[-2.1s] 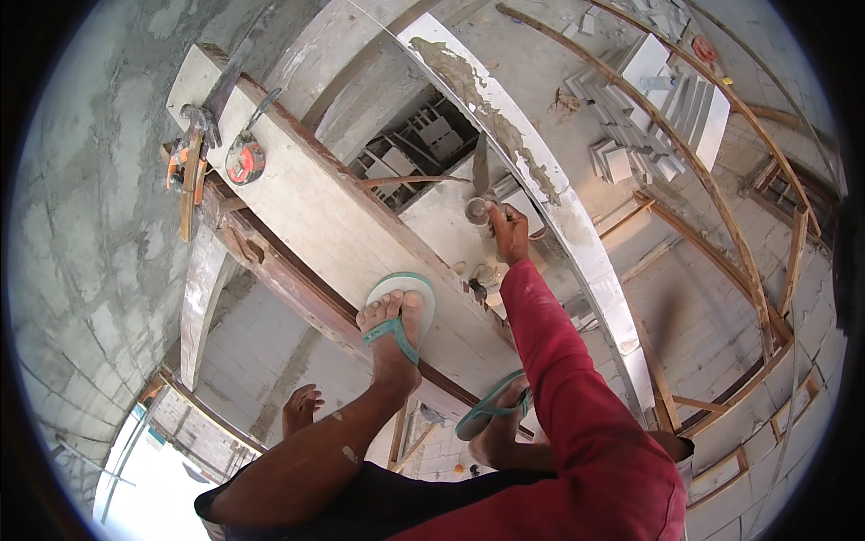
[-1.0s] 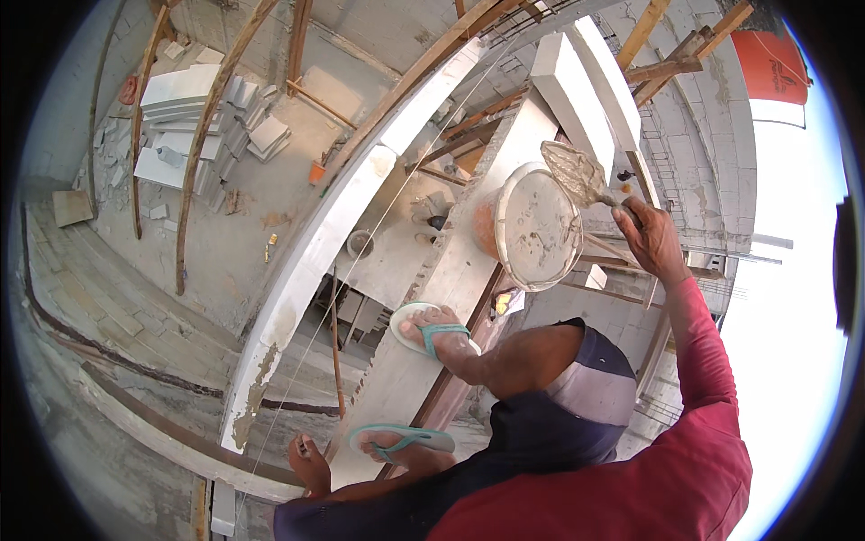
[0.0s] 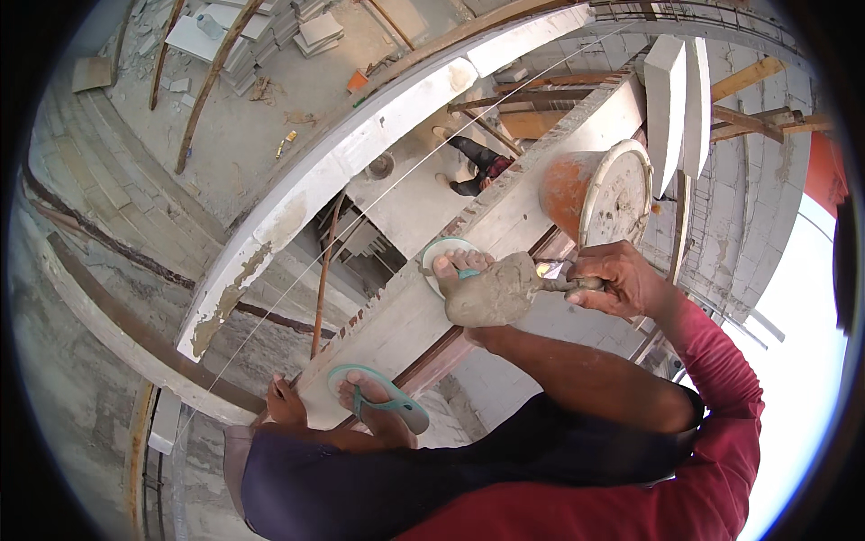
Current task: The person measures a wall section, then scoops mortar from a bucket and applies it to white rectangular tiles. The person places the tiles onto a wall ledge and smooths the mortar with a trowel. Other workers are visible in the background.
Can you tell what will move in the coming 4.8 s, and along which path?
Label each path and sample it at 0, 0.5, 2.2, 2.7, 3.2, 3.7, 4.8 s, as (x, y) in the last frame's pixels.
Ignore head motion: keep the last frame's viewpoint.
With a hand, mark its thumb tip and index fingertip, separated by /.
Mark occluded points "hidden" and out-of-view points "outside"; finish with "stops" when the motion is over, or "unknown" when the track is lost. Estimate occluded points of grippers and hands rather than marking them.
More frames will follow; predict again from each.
metal mortar trowel: (500, 291) (279, 273) (339, 204) (352, 237) (324, 206) (331, 222) (464, 266)
left hand: (278, 378)/(282, 380) (293, 373)/(290, 374) stops
right hand: (570, 301)/(574, 283) (331, 271)/(319, 259) (388, 186)/(369, 181) (391, 201)/(370, 200) (341, 168)/(339, 161) (349, 192)/(352, 187) (535, 270)/(537, 244)

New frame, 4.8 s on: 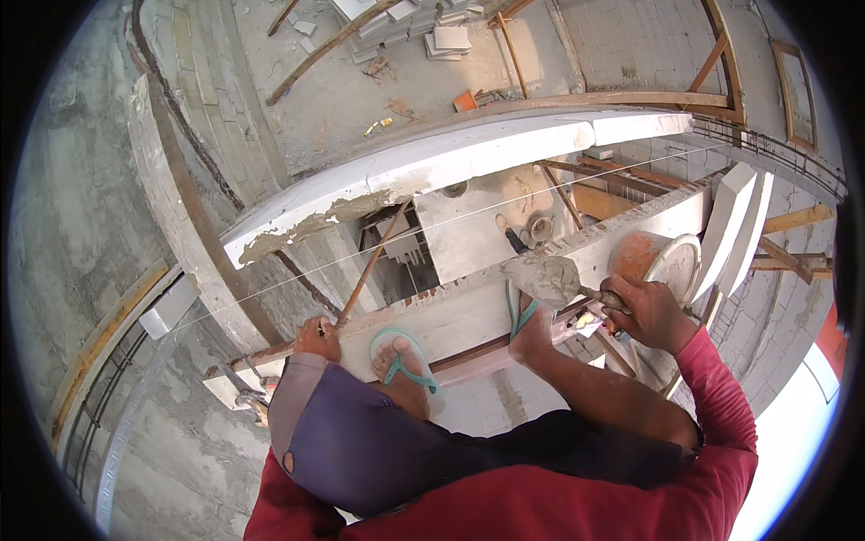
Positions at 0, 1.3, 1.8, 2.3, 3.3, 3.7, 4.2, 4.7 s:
metal mortar trowel: (551, 280) (357, 198) (254, 220) (323, 192) (276, 198) (270, 213) (291, 215) (303, 191)
left hand: (327, 324)/(324, 323) (343, 316)/(332, 313) (344, 311)/(334, 308) (344, 316)/(334, 313) (318, 325)/(311, 321) stops
right hand: (605, 302)/(611, 283) (432, 194)/(429, 175) (282, 210)/(284, 197) (372, 193)/(364, 184) (313, 190)/(304, 180) (300, 197)/(288, 191) (327, 204)/(310, 199) (336, 175)/(317, 175)

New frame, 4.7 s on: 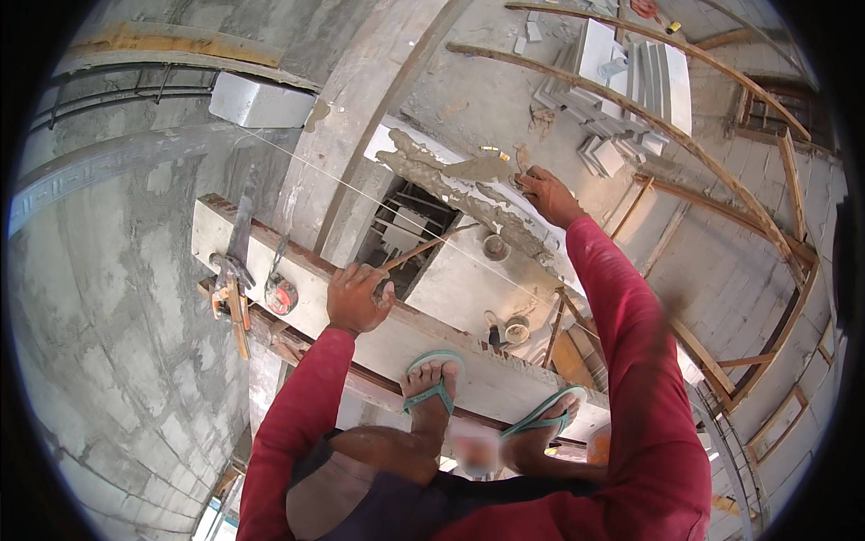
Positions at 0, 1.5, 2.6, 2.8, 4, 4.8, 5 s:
metal mortar trowel: (482, 169) (521, 194) (494, 123) (449, 144) (432, 139) (485, 185) (523, 209)
right hand: (520, 192)/(508, 174) (538, 200)/(549, 221) (511, 179)/(519, 161) (502, 181)/(492, 155) (504, 125)/(476, 126) (553, 178)/(530, 176) (586, 207)/(565, 205)

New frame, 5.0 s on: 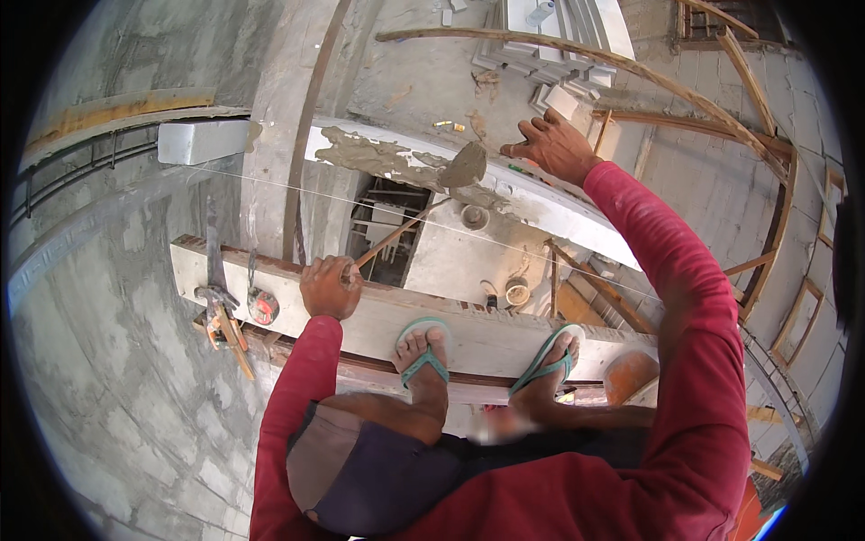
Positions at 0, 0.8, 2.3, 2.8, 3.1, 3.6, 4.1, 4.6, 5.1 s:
metal mortar trowel: (466, 165) (447, 163) (703, 267) (641, 421) (636, 415) (634, 420) (629, 410) (660, 358) (523, 184)
left hand: (355, 272)/(349, 263) (352, 270)/(347, 263) (336, 261)/(330, 256) (355, 198)/(342, 197) (357, 186)/(342, 185) (357, 181)/(342, 181) (362, 187)/(347, 188) (361, 248)/(348, 252) (371, 262)/(361, 261)
right hand: (527, 146)/(506, 150) (496, 179)/(490, 164) (707, 333)/(716, 324) (642, 438)/(639, 443) (635, 441)/(622, 448) (630, 449)/(622, 455) (623, 445)/(613, 449) (666, 403)/(665, 398) (563, 216)/(565, 206)

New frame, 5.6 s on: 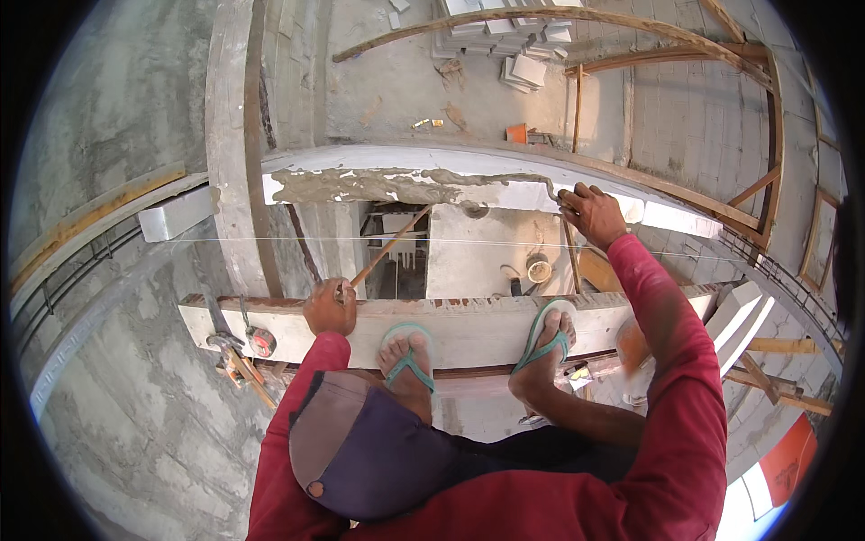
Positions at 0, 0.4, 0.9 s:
metal mortar trowel: (520, 180) (536, 186) (573, 172)
right hand: (564, 211)/(564, 198) (579, 215)/(577, 202) (617, 226)/(619, 206)

